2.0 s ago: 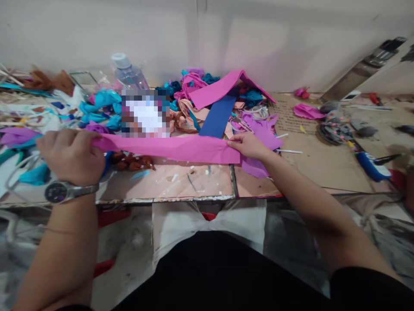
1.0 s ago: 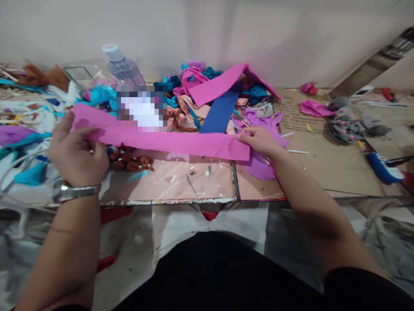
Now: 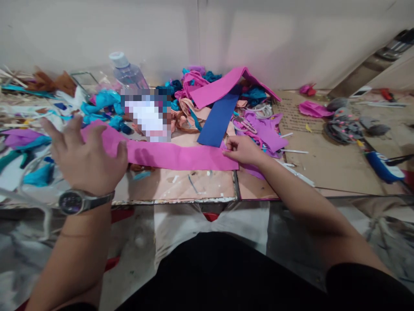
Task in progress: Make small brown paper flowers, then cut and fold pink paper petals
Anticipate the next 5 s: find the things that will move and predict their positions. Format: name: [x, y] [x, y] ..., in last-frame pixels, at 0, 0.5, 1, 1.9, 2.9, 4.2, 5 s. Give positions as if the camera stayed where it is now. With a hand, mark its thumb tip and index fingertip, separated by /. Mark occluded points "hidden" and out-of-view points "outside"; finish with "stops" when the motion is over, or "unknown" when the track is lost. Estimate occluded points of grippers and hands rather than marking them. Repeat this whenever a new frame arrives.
long pink crepe paper strip: [158, 155] [146, 155] [149, 156] [146, 155] stops
left hand: [129, 146]/[107, 123] [208, 151]/[209, 147] [209, 161]/[211, 150] [202, 162]/[213, 155] [210, 167]/[211, 153] stops
right hand: [225, 153]/[231, 151] [215, 155]/[216, 149] [218, 150]/[223, 150] [218, 153]/[218, 150] [217, 157]/[214, 158] [219, 151]/[216, 152] [216, 155]/[215, 157]

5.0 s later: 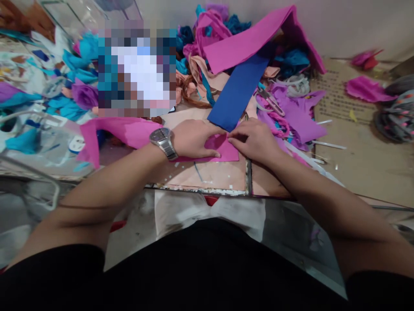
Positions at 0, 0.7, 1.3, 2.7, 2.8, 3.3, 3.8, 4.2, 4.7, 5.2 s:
right hand: [228, 138]/[226, 140] [228, 139]/[224, 142] [228, 139]/[224, 142] [238, 136]/[227, 140] [239, 134]/[227, 137] [238, 139]/[226, 143] [238, 138]/[232, 146] [237, 140]/[228, 147] stops

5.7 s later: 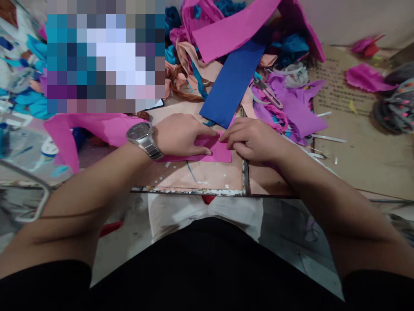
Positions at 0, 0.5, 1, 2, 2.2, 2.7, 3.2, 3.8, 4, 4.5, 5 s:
long pink crepe paper strip: [122, 130] [121, 129] [123, 129] [133, 131] [133, 130] [135, 130] [135, 130] [134, 130] [129, 133] stops
left hand: [209, 151]/[216, 138] [210, 152]/[217, 132] [211, 151]/[215, 132] [214, 132]/[216, 133] [214, 129]/[213, 130] [220, 135]/[221, 132] [218, 130]/[217, 132] [217, 138]/[222, 131] [214, 146]/[225, 128] [216, 149]/[222, 135] [218, 139]/[221, 138]
right hand: [234, 144]/[226, 153] [235, 144]/[227, 154] [232, 133]/[223, 135] [221, 139]/[222, 141] [223, 135]/[223, 137] [224, 135]/[223, 136] [222, 137]/[226, 141] [225, 141]/[231, 145] [225, 141]/[230, 142] [225, 141]/[226, 141] [225, 141]/[224, 140]

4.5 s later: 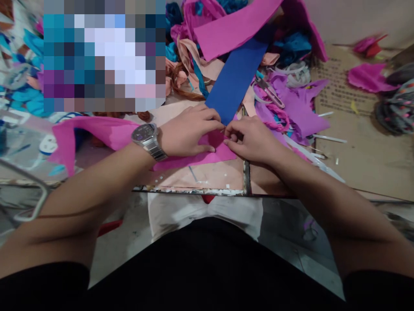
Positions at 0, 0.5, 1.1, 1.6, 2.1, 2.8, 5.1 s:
long pink crepe paper strip: [127, 133] [128, 133] [132, 133] [136, 134] [136, 134] [136, 134] [130, 134]
left hand: [217, 148]/[223, 134] [220, 138]/[222, 137] [218, 133]/[220, 139] [219, 131]/[219, 136] [217, 132]/[220, 135] [216, 133]/[219, 137] [220, 141]/[217, 141]

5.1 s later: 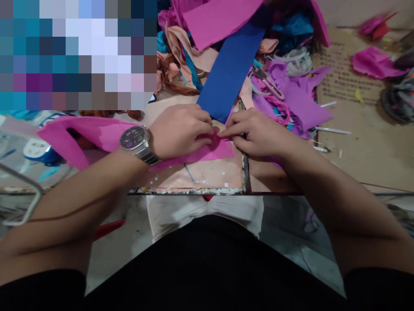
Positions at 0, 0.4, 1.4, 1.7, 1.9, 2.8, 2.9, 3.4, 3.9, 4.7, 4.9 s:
left hand: [216, 138]/[213, 138] [216, 141]/[214, 140] [214, 141]/[214, 138] [213, 141]/[214, 132] [214, 142]/[209, 134] [216, 146]/[215, 143] [215, 147]/[215, 142] [215, 138]/[215, 134] [216, 128]/[216, 130] [221, 123]/[216, 130] [222, 124]/[217, 132]
right hand: [230, 136]/[216, 140] [231, 137]/[217, 142] [233, 136]/[218, 141] [234, 136]/[219, 141] [233, 136]/[217, 140] [238, 139]/[230, 149] [237, 135]/[229, 146] [234, 137]/[225, 146] [222, 133]/[223, 134] [219, 138]/[227, 143] [217, 136]/[226, 143]

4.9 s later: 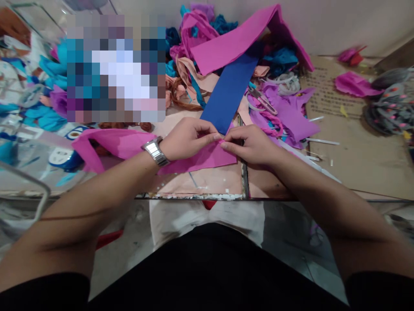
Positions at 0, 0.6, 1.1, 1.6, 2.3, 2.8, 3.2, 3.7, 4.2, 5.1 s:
left hand: [223, 136]/[218, 143] [225, 139]/[218, 144] [222, 138]/[217, 140] [221, 136]/[216, 142] [219, 130]/[216, 135] [219, 119]/[209, 130] [227, 128]/[217, 130] [228, 137]/[223, 135] [232, 138]/[223, 136] [230, 136]/[223, 139]
right hand: [219, 146]/[226, 152] [219, 147]/[224, 149] [219, 146]/[227, 149] [220, 146]/[228, 149] [223, 146]/[218, 128] [228, 131]/[227, 117] [230, 130]/[228, 120] [228, 136]/[224, 135] [227, 137]/[223, 137] [223, 137]/[229, 144]

